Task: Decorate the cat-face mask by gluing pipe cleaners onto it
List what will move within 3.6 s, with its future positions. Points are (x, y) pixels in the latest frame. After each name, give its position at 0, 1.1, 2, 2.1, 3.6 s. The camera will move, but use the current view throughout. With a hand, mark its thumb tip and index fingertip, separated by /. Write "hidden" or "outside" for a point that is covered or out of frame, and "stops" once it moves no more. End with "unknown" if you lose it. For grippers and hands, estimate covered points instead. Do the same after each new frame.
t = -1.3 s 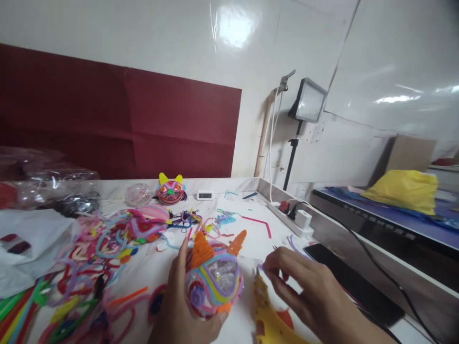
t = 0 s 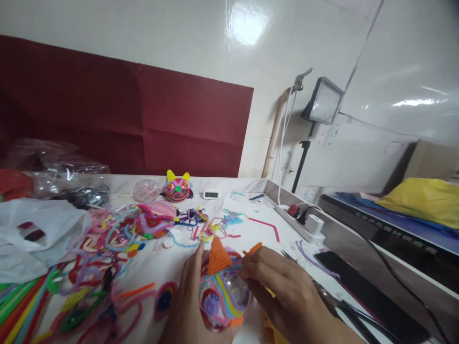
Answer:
short purple pipe cleaner piece: (232, 269) hidden (229, 283) (229, 283) hidden
left hand: (220, 310)/(202, 246) (208, 291)/(211, 257) (210, 292)/(211, 256) (211, 293)/(212, 256) (211, 302)/(213, 260)
right hand: (248, 275)/(240, 284) (240, 297)/(230, 300) (254, 296)/(244, 285) (250, 294)/(242, 287) (246, 285)/(246, 301)

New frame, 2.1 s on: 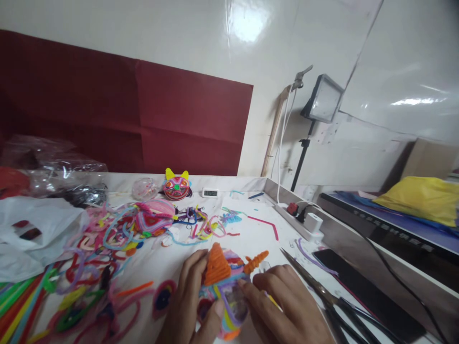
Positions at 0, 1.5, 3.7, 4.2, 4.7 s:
left hand: (210, 292)/(211, 255) (210, 301)/(211, 258) stops
right hand: (249, 293)/(241, 286) (245, 283)/(245, 300) unknown

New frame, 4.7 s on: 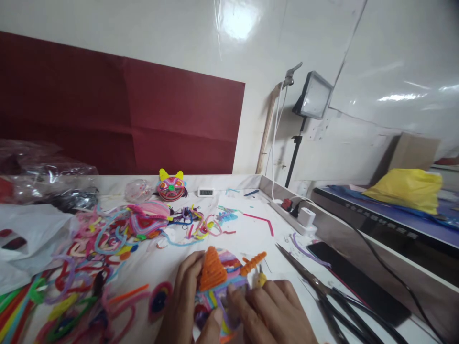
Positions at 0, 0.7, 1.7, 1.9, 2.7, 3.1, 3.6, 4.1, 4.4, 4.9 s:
short purple pipe cleaner piece: (231, 282) (220, 281) hidden hidden (224, 270) (221, 272) (221, 273) (218, 274) (219, 272) (221, 268)
left hand: (207, 300)/(207, 258) (205, 281)/(203, 255) (205, 275)/(206, 254) (204, 274)/(205, 254) (202, 263)/(200, 246) (210, 267)/(200, 246) (206, 266)/(200, 258) (206, 272)/(198, 249) (203, 265)/(205, 250) (219, 335)/(215, 247)
right hand: (240, 302)/(230, 290) (241, 279)/(235, 288) (228, 272)/(231, 285) (223, 269)/(229, 283) (256, 297)/(240, 293) (261, 303)/(255, 276) (259, 305)/(251, 279) (258, 308)/(249, 281) (258, 303)/(251, 272) (255, 285)/(246, 266)

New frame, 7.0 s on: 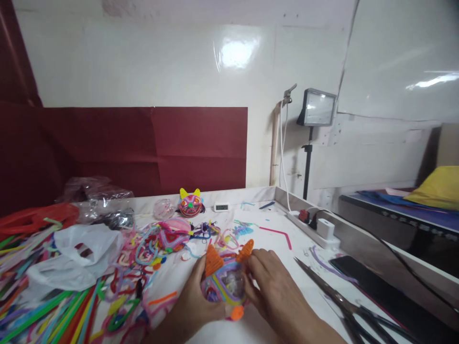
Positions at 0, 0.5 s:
left hand: (233, 309)/(217, 253) (227, 300)/(217, 251)
right hand: (244, 270)/(245, 280) (262, 269)/(261, 272)

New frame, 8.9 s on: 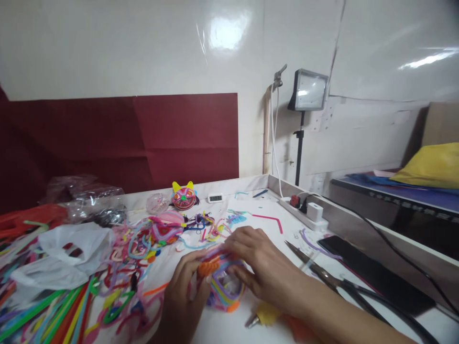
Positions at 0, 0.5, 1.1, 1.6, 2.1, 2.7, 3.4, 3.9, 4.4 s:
cat-face mask with orange ears: (222, 281) (217, 283) (213, 283) (213, 284) (212, 281) (216, 274) stops
left hand: (204, 273)/(208, 266) (201, 271)/(205, 268) (199, 272)/(204, 269) (199, 277)/(202, 263) (210, 292)/(201, 256) (210, 282)/(196, 251) (202, 284)/(191, 245) stops
right hand: (230, 264)/(221, 256) (218, 261)/(218, 263) (218, 265)/(220, 267) (219, 263)/(217, 263) (218, 263)/(216, 262) (252, 230)/(241, 224) (289, 266)/(278, 258) (296, 281)/(288, 265) (278, 263)/(271, 255)

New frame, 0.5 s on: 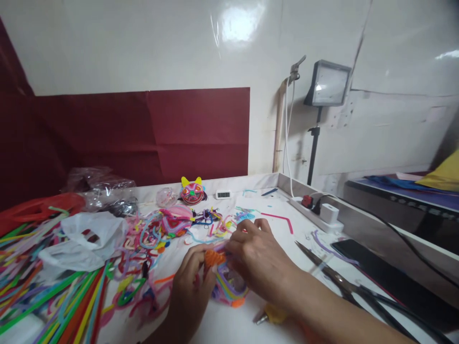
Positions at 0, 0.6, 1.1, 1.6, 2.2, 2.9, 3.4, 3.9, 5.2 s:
cat-face mask with orange ears: (226, 277) (222, 277) (222, 277) (221, 275) (225, 268) (224, 268) (224, 268) (223, 266) (225, 263)
short purple pipe cleaner piece: hidden hidden hidden hidden (230, 253) (226, 252) (223, 251) (222, 251) (224, 245)
left hand: (210, 264)/(215, 261) (208, 265)/(213, 262) (208, 270)/(212, 257) (218, 285)/(210, 249) (220, 275)/(206, 245) (211, 276)/(200, 238) (208, 275)/(199, 237) (208, 275)/(198, 239) (208, 265)/(203, 235)
right hand: (228, 256)/(227, 258) (227, 259)/(229, 261) (228, 257)/(226, 257) (228, 258)/(225, 257) (263, 227)/(251, 221) (301, 266)/(289, 257) (307, 282)/(298, 265) (289, 263)/(281, 254) (257, 269)/(243, 268)

